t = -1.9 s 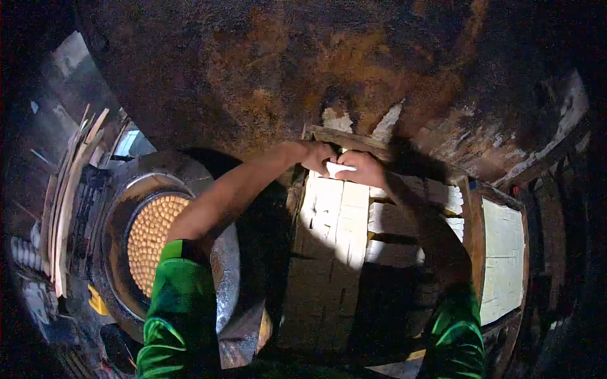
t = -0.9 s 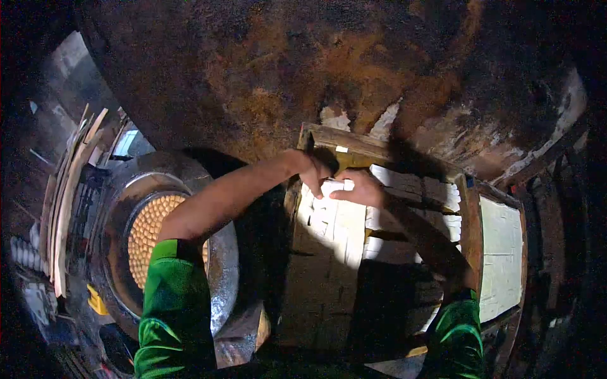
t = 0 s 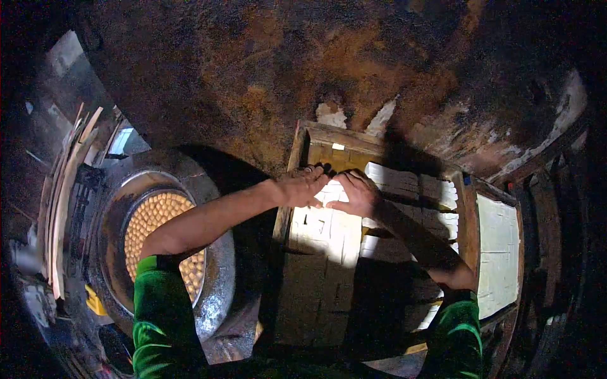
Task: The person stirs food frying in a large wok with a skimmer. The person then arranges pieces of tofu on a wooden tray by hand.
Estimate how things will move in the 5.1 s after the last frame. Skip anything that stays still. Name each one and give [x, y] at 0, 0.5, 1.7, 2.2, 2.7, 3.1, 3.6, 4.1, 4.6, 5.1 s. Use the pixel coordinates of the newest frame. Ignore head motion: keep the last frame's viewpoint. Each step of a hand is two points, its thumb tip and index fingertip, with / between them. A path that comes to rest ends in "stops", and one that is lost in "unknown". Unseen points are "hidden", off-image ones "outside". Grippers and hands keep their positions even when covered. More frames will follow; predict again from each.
bunch of white tofu pieces: [331, 192] [331, 183] [330, 199] [330, 209] [330, 214] [330, 210] [332, 216] [332, 214] [343, 169] [343, 172]
left hand: [319, 204]/[325, 174] [324, 196]/[327, 176] [306, 212]/[318, 193] [304, 220]/[320, 193] [304, 228]/[322, 193] [303, 223]/[321, 187] [320, 241]/[323, 197] [326, 233]/[325, 192] [342, 183]/[333, 172] [329, 192]/[329, 154]
right hand: [330, 206]/[336, 176] [335, 189]/[336, 183] [329, 211]/[330, 183] [333, 231]/[335, 196] [332, 230]/[336, 193] [335, 229]/[337, 190] [336, 232]/[338, 195] [333, 229]/[339, 191] [344, 184]/[336, 167] [354, 193]/[350, 149]

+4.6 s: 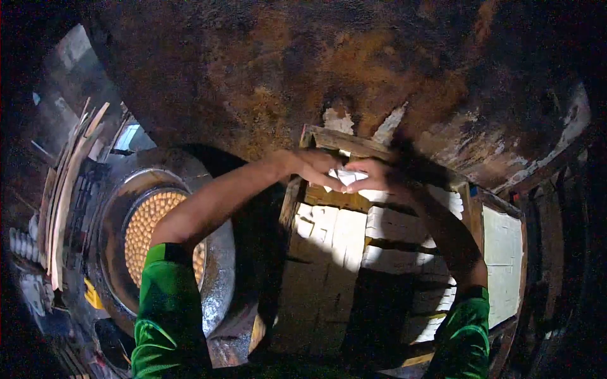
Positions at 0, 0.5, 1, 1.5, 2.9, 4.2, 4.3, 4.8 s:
bunch of white tofu pieces: [348, 177] [349, 180] [357, 181] [358, 181] [336, 180] [327, 180] stops
left hand: [346, 193]/[338, 180] [332, 200]/[335, 161] [348, 194]/[350, 161] [347, 195]/[353, 165] [316, 191]/[329, 160] [311, 176]/[325, 156] [312, 171]/[325, 144] [298, 161]/[305, 134]
right hand: [349, 193]/[341, 175] [359, 203]/[356, 157] [364, 202]/[359, 167] [358, 198]/[361, 169] [335, 198]/[338, 157] [306, 233]/[300, 216] [311, 214]/[302, 203] [316, 188]/[311, 180]

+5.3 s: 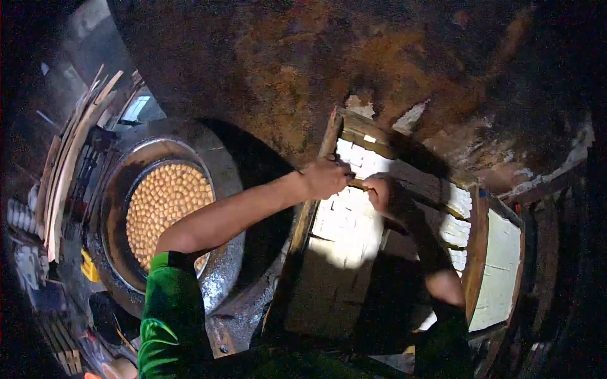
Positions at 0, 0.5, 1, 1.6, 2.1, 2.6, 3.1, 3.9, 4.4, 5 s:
bunch of white tofu pieces: [347, 216] [347, 216] [347, 216] [347, 216] [347, 216] [347, 216] [358, 201] [364, 206] [372, 205] [373, 205]
left hand: [341, 189]/[342, 182] [336, 200]/[348, 193] [333, 199]/[337, 194] [322, 151]/[323, 150] [343, 177]/[348, 175] [331, 194]/[343, 185] [346, 202]/[352, 190] [340, 200]/[359, 190] [362, 210]/[365, 186] [362, 208]/[364, 187]
right hand: [370, 190]/[365, 183] [365, 205]/[362, 192] [348, 224]/[347, 220] [354, 180]/[348, 174] [375, 206]/[371, 193] [359, 200]/[356, 192] [365, 200]/[360, 185] [378, 209]/[369, 194] [375, 210]/[374, 194] [379, 208]/[379, 193]

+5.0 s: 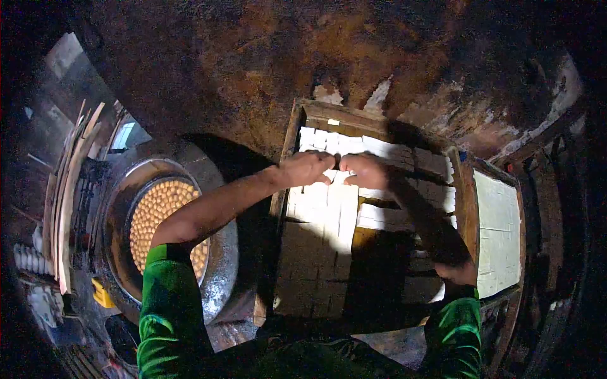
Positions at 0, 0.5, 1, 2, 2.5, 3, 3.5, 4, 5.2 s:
bunch of white tofu pieces: [335, 180] [334, 189] [319, 195] [314, 200] [311, 204] [311, 204] [309, 206] [310, 204] [323, 198]
left hand: [329, 186]/[327, 165] [329, 189]/[329, 174] [298, 177]/[305, 165] [294, 188]/[304, 177] [299, 190]/[307, 178] [300, 188]/[312, 176] [307, 199]/[312, 185] [316, 204]/[320, 178] [323, 197]/[322, 175]
right hand: [347, 184]/[345, 169] [348, 189]/[346, 182] [328, 185]/[328, 173] [326, 193]/[329, 178] [331, 181]/[336, 176] [333, 190]/[336, 187] [325, 195]/[324, 190] [324, 198]/[322, 187] [329, 194]/[327, 179]

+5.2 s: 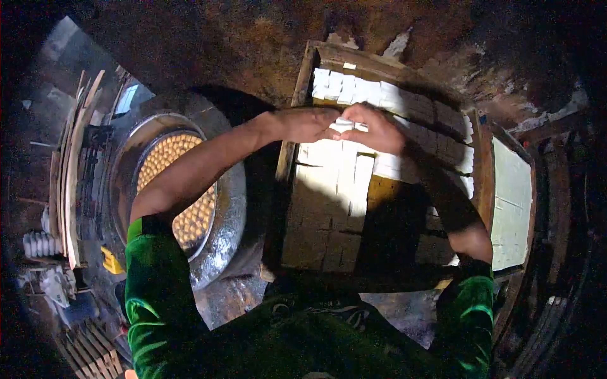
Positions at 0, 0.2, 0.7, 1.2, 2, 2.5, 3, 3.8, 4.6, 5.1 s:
bunch of white tofu pieces: [345, 125] [344, 143] [340, 150] [343, 148] [344, 151] [340, 162] [347, 146] [336, 164] [339, 176] [338, 180]
left hand: [339, 138]/[337, 117] [339, 155]/[332, 135] [338, 166]/[328, 139] [341, 164]/[330, 135] [337, 167]/[338, 134] [333, 178]/[336, 146] [344, 159]/[337, 138] [335, 172]/[338, 152] [330, 196]/[337, 158] [331, 197]/[338, 156]
right hand: [345, 136]/[343, 120] [342, 150]/[343, 140] [337, 156]/[348, 137] [339, 157]/[345, 145] [340, 166]/[347, 139] [335, 176]/[348, 147] [344, 155]/[348, 140] [338, 172]/[343, 154] [332, 190]/[349, 154] [337, 197]/[349, 153]

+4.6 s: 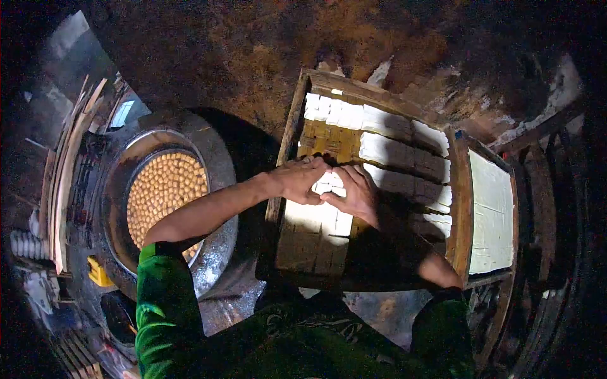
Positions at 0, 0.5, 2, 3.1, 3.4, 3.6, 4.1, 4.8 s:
bunch of white tofu pieces: [329, 185] [329, 189] [337, 145] [321, 142] [319, 142] [320, 141] [336, 146] [349, 147]
left hand: [322, 203]/[327, 170] [322, 204]/[327, 168] [328, 162]/[329, 131] [307, 156]/[311, 124] [302, 155]/[309, 129] [302, 148]/[311, 126] [308, 159]/[316, 123] [340, 159]/[340, 134]
right hand: [324, 197]/[337, 166] [328, 204]/[338, 165] [337, 162]/[345, 130] [325, 161]/[329, 121] [319, 155]/[321, 123] [319, 154]/[325, 124] [357, 167]/[357, 129] [361, 163]/[358, 139]

